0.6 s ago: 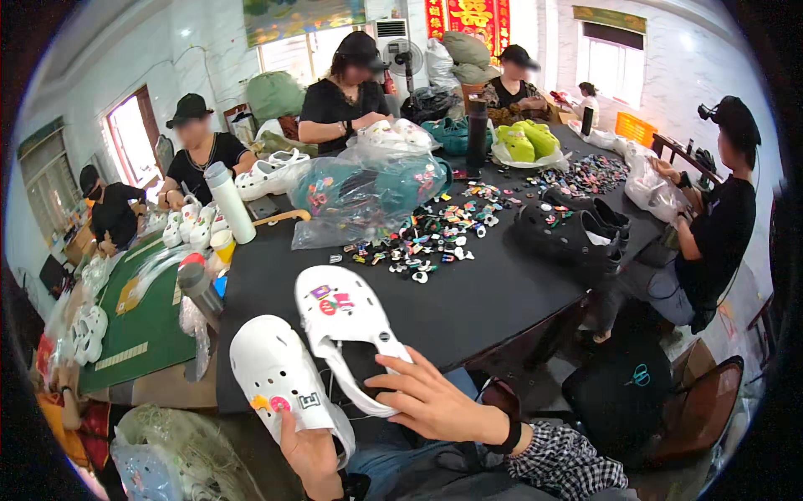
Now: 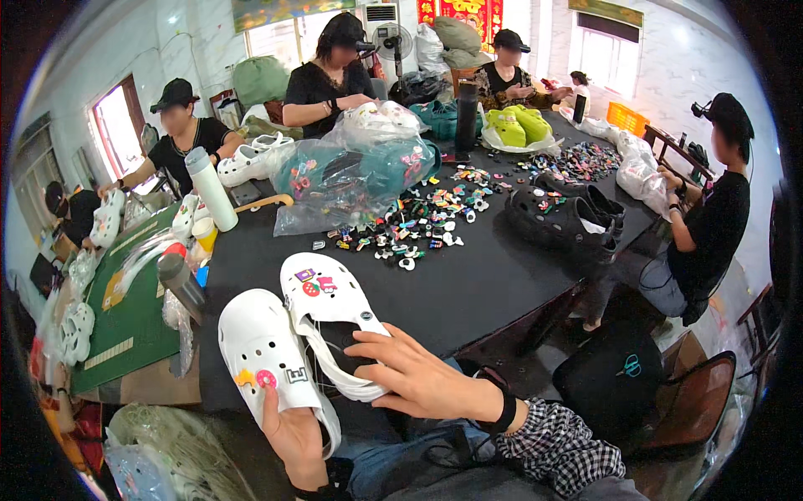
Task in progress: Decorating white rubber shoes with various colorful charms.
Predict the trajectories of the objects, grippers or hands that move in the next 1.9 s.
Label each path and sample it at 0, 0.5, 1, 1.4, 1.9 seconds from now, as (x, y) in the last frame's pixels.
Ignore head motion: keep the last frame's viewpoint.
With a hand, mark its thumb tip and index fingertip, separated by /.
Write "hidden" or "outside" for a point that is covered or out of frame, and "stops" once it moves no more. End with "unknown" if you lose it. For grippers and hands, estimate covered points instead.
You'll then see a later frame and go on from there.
right hand: (378, 405)/(356, 374) (410, 265)/(409, 257) (420, 249)/(420, 248) (420, 255)/(420, 251) (401, 245)/(402, 240)

